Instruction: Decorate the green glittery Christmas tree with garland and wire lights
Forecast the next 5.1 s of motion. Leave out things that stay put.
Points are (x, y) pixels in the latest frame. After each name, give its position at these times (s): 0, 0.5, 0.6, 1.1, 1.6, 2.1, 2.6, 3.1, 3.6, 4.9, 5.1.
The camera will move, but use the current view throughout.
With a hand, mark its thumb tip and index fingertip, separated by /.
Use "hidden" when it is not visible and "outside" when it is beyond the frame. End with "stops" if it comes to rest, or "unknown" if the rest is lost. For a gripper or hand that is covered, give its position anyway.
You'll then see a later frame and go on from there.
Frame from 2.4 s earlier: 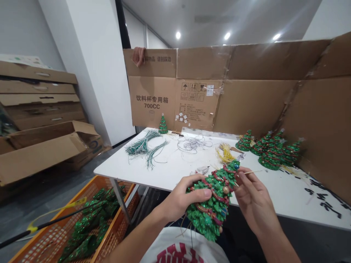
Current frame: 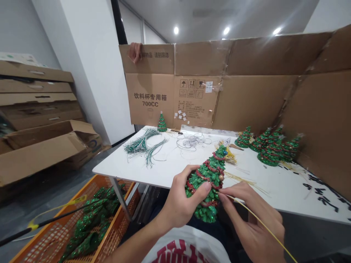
yellow and white wire light: (261, 221) (247, 223) (246, 223) (244, 224) (246, 226) (274, 223) (284, 224) (276, 225) (255, 235) (250, 229) (248, 227)
left hand: (211, 182)/(207, 172) (211, 184)/(204, 171) (211, 184)/(204, 171) (211, 189)/(203, 170) (211, 190)/(203, 169) (208, 180)/(205, 171) (203, 185)/(210, 173) (210, 189)/(207, 171) (211, 191)/(205, 169) (213, 194)/(204, 168) (211, 190)/(202, 167)
right hand: (223, 196)/(221, 197) (219, 197)/(218, 200) (219, 197)/(218, 201) (219, 199)/(218, 202) (219, 198)/(218, 201) (234, 195)/(234, 202) (239, 202)/(240, 210) (236, 203)/(236, 211) (226, 209)/(225, 211) (221, 201)/(219, 204) (220, 197)/(217, 199)

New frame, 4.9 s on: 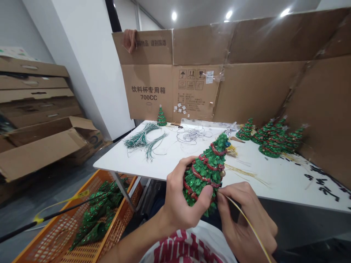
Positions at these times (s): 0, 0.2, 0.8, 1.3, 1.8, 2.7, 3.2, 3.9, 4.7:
green glittery Christmas tree with red garland: (206, 175) (206, 173) (204, 171) (205, 173) (204, 171) (207, 178) (208, 176) (205, 170) (201, 166)
yellow and white wire light: (250, 222) (248, 220) (254, 216) (250, 219) (255, 217) (272, 217) (253, 224) (249, 219) (245, 208)
left hand: (212, 187)/(203, 161) (210, 183)/(201, 160) (208, 172)/(201, 161) (208, 176)/(202, 162) (206, 174)/(201, 160) (203, 180)/(203, 162) (209, 183)/(203, 161) (206, 174)/(200, 158) (204, 168)/(198, 156)
right hand: (221, 194)/(219, 197) (219, 190)/(217, 193) (218, 184)/(218, 185) (218, 187)/(217, 188) (218, 187)/(216, 190) (236, 197)/(237, 204) (225, 204)/(225, 204) (219, 187)/(215, 188) (214, 175)/(211, 179)

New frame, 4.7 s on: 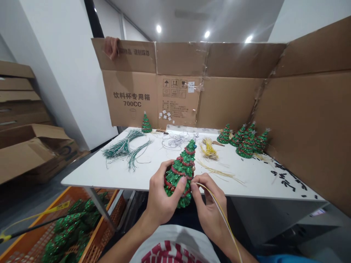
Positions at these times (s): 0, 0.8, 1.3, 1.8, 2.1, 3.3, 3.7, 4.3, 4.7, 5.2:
green glittery Christmas tree with red garland: (182, 174) (182, 177) (184, 178) (184, 178) (184, 178) (185, 179) (185, 182) (189, 183) (189, 183) (186, 182)
yellow and white wire light: (220, 211) (231, 211) (220, 217) (219, 216) (225, 216) (230, 215) (228, 217) (226, 224) (225, 222) (219, 220)
left hand: (184, 176)/(179, 164) (184, 180)/(179, 166) (185, 185)/(179, 167) (185, 189)/(177, 167) (184, 186)/(177, 167) (185, 182)/(182, 168) (187, 185)/(183, 169) (187, 182)/(186, 173) (188, 185)/(185, 172) (188, 187)/(183, 170)
right hand: (193, 182)/(191, 186) (194, 187)/(194, 187) (198, 192)/(195, 195) (197, 194)/(194, 197) (197, 193)/(194, 197) (196, 193)/(197, 198) (199, 194)/(200, 200) (199, 198)/(199, 204) (199, 196)/(199, 202) (198, 195)/(198, 199)

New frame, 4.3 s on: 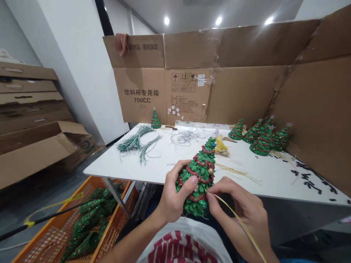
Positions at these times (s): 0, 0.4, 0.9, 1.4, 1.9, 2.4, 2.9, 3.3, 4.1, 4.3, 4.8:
green glittery Christmas tree with red garland: (199, 178) (199, 177) (197, 176) (196, 175) (192, 171) (191, 171) (194, 172) (194, 172) (199, 178) (203, 179) (201, 175)
yellow and white wire light: (240, 221) (239, 218) (231, 216) (230, 215) (229, 214) (233, 213) (231, 216) (228, 215) hidden hidden hidden
left hand: (198, 176)/(196, 167) (199, 179)/(195, 166) (199, 181)/(193, 164) (197, 181)/(190, 163) (193, 177)/(186, 160) (192, 177)/(185, 159) (195, 183)/(188, 162) (197, 186)/(187, 162) (203, 190)/(197, 168) (204, 195)/(208, 187) (198, 178)/(200, 182)
right hand: (210, 193)/(210, 198) (210, 191)/(210, 196) (209, 189)/(209, 194) (207, 187)/(206, 191) (204, 189)/(201, 186) (206, 187)/(206, 186) (209, 190)/(207, 193) (208, 192)/(206, 195) (213, 167)/(203, 163) (213, 169)/(205, 165) (214, 171)/(204, 165)

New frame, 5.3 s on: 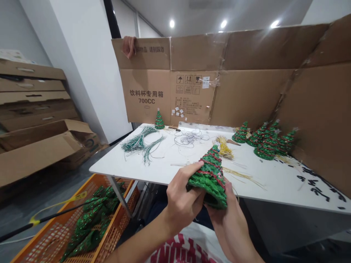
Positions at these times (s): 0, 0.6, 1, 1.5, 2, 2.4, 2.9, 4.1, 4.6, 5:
green glittery Christmas tree with red garland: (211, 178) (209, 180) (207, 181) (207, 185) (206, 184) (209, 182) (211, 181) (233, 169) (218, 171) (212, 175)
left hand: (201, 185)/(207, 191) (205, 182)/(209, 185) (201, 181)/(206, 189) (201, 181)/(207, 184) (201, 183)/(207, 185) (202, 180)/(208, 184) (200, 181)/(205, 184) (202, 187)/(204, 192) (209, 182)/(214, 184) (205, 180)/(209, 185)
right hand: (226, 179)/(217, 170) (222, 174)/(209, 170) (218, 174)/(205, 173) (214, 175)/(206, 171) (213, 174)/(203, 171) (217, 173)/(207, 169) (220, 173)/(210, 169) (247, 162)/(237, 155) (232, 167)/(219, 163) (237, 172)/(217, 169)

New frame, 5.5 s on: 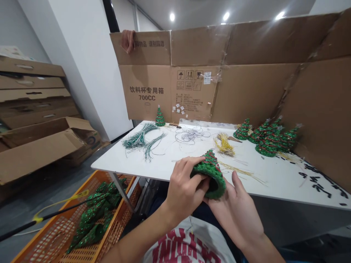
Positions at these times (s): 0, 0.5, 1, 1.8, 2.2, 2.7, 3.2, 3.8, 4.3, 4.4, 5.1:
green glittery Christmas tree with red garland: (210, 174) (211, 178) (210, 177) (213, 175) (216, 174) (218, 170) (221, 168) (218, 167) stops
left hand: (206, 176)/(210, 180) (207, 180)/(209, 184) (206, 180)/(210, 182) (204, 180)/(209, 182) (209, 185)/(213, 186) (206, 187)/(210, 194) (211, 183)/(218, 176) (206, 179)/(212, 176) (206, 179)/(213, 175) (205, 178)/(212, 177) (210, 180)/(216, 174)
right hand: (231, 168)/(211, 167) (227, 169)/(209, 167) (229, 169)/(211, 167) (231, 168)/(213, 163) (223, 171)/(215, 166) (226, 171)/(219, 164) (244, 171)/(232, 160) (225, 182)/(228, 163) (219, 177)/(224, 165) (220, 176)/(224, 164) (236, 169)/(228, 160)

